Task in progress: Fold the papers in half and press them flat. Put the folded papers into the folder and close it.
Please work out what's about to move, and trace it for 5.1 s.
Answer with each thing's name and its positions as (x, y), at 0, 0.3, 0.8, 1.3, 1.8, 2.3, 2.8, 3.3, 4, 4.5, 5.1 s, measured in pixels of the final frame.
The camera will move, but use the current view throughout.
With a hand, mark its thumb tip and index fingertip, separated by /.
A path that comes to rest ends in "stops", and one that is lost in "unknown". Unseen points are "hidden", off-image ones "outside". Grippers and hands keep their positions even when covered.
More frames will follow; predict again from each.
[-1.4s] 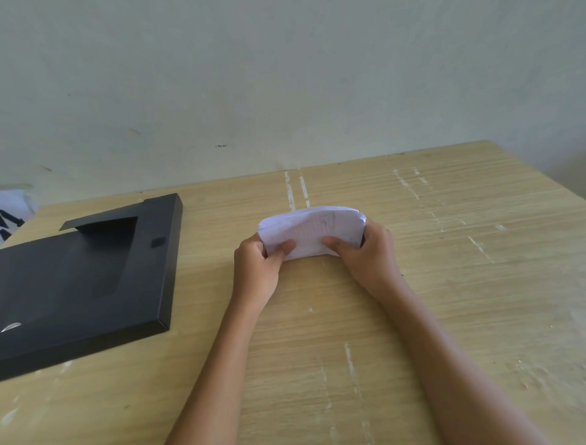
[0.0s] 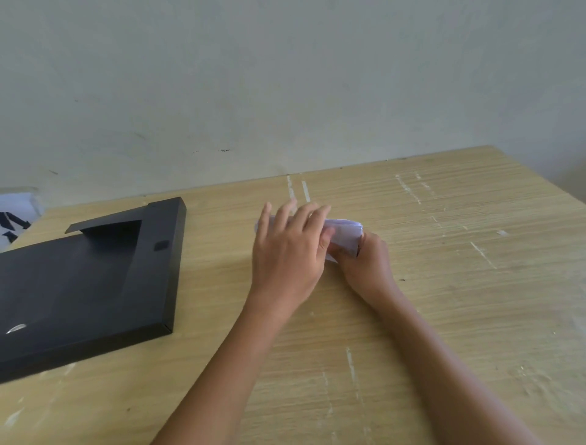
stack of folded white papers: (331, 236) (332, 235) (322, 227) (314, 228) (321, 221) (326, 221) (308, 229) (80, 261) (110, 265) (122, 269) (122, 269)
left hand: (327, 224)/(323, 200) (315, 227)/(324, 205) (306, 218)/(308, 218) (304, 231)/(303, 227) (318, 214)/(302, 170) (304, 235)/(278, 213) (284, 241)/(282, 228) (54, 281)/(59, 255) (94, 275)/(90, 282) (100, 266)/(101, 260) outside
right hand: (327, 244)/(316, 227) (326, 246)/(326, 242) (328, 229)/(343, 206) (320, 236)/(324, 240) (325, 239)/(322, 245) (331, 232)/(326, 230) (326, 230)/(324, 223) (140, 244)/(135, 244) (144, 299)/(145, 278) (138, 299)/(142, 276) (54, 369)/(25, 351)

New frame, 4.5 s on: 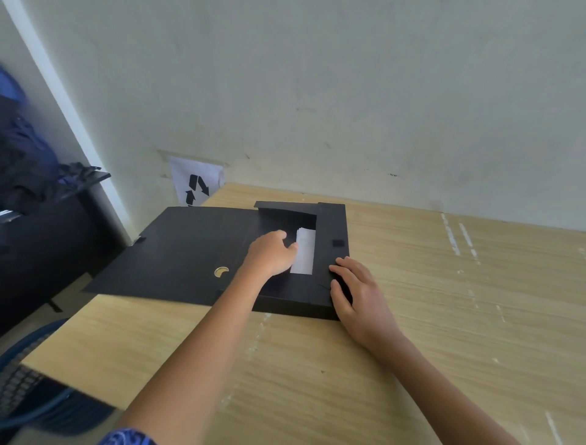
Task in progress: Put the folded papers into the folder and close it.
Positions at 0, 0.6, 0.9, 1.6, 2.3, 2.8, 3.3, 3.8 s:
black plastic box folder: (288, 275) (288, 275) (272, 259) (286, 262) (292, 255) (329, 259) (437, 253) (442, 245)
left hand: (294, 243)/(286, 237) (132, 291)/(112, 281) (116, 287)/(97, 302) (239, 215)/(238, 199) (320, 304)/(325, 285) (323, 315)/(315, 263) (450, 301)/(438, 256) (478, 273)/(442, 238)
right hand: (333, 282)/(332, 263) (255, 311)/(240, 289) (261, 311)/(246, 290) (353, 254)/(352, 249) (348, 269)/(338, 256) (344, 318)/(360, 269) (475, 309)/(493, 270) (483, 284)/(495, 258)

